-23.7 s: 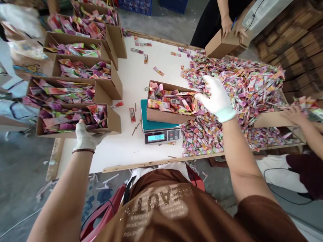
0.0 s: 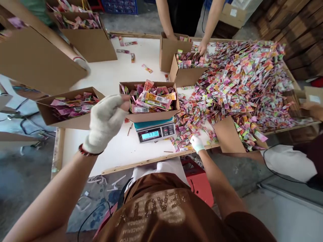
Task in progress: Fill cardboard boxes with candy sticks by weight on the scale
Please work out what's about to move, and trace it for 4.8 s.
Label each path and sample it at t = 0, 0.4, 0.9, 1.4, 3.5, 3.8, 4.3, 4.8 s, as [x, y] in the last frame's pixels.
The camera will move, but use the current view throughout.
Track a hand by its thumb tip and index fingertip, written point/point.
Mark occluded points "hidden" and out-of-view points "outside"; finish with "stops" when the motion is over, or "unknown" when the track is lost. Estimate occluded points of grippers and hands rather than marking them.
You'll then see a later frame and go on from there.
cardboard box of candy sticks: [149, 101] [149, 101] [146, 99] [110, 127] [75, 124] stops
cardboard box of candy sticks: [240, 135] [240, 135] [240, 135] [240, 133] [147, 98] stops
pink candy stick packet: hidden [184, 143] [166, 95] hidden hidden hidden hidden hidden
handful of candy sticks: hidden hidden hidden hidden [192, 123] [202, 114] [185, 104] [195, 132]
left hand: [128, 104]/[131, 101] [161, 105]/[157, 106] [154, 114]/[154, 115] [114, 146]/[116, 147] [121, 144]/[121, 140] [142, 139]/[143, 134] [155, 87]/[154, 93] [107, 118]/[106, 114]

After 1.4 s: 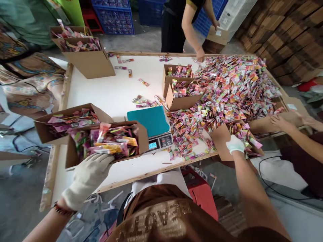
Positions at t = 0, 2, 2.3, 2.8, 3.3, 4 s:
cardboard box of candy sticks: [107, 143] [72, 141] stops
cardboard box of candy sticks: [235, 141] [143, 114] stops
handful of candy sticks: hidden [189, 133] [196, 125] [178, 119] [192, 142] hidden
left hand: [110, 163]/[113, 163] [118, 160]/[118, 155] [139, 154]/[140, 149] [150, 106]/[149, 110] [104, 136]/[103, 132] [148, 128]/[154, 123]
right hand: [215, 134]/[220, 131] [182, 135]/[184, 134] [189, 129]/[191, 130] [174, 131]/[171, 129] [192, 136]/[195, 131] [188, 97]/[190, 95]

